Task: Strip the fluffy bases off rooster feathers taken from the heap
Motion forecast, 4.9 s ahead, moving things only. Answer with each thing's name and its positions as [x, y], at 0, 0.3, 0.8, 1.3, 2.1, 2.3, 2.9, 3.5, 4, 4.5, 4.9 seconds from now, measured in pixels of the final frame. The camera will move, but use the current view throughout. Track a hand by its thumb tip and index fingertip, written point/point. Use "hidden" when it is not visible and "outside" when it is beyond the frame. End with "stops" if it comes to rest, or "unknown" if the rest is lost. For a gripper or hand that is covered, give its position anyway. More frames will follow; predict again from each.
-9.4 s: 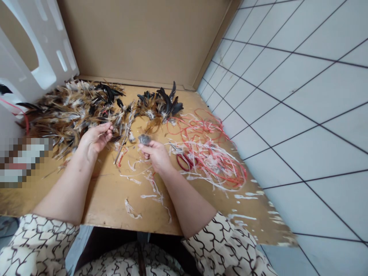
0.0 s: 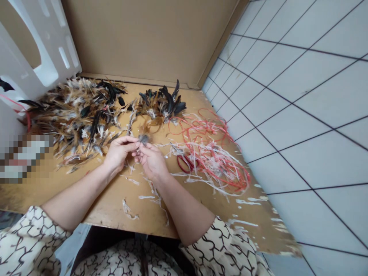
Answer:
left hand: [144, 144]/[137, 141] [145, 145]/[137, 143] [136, 140]/[132, 141] [97, 133]/[96, 137] [115, 122]/[112, 112] [114, 121]/[111, 115] [108, 122]/[108, 120] [102, 105]/[100, 104] [89, 90]/[91, 85] [94, 120]/[98, 116] [98, 137]/[96, 141]

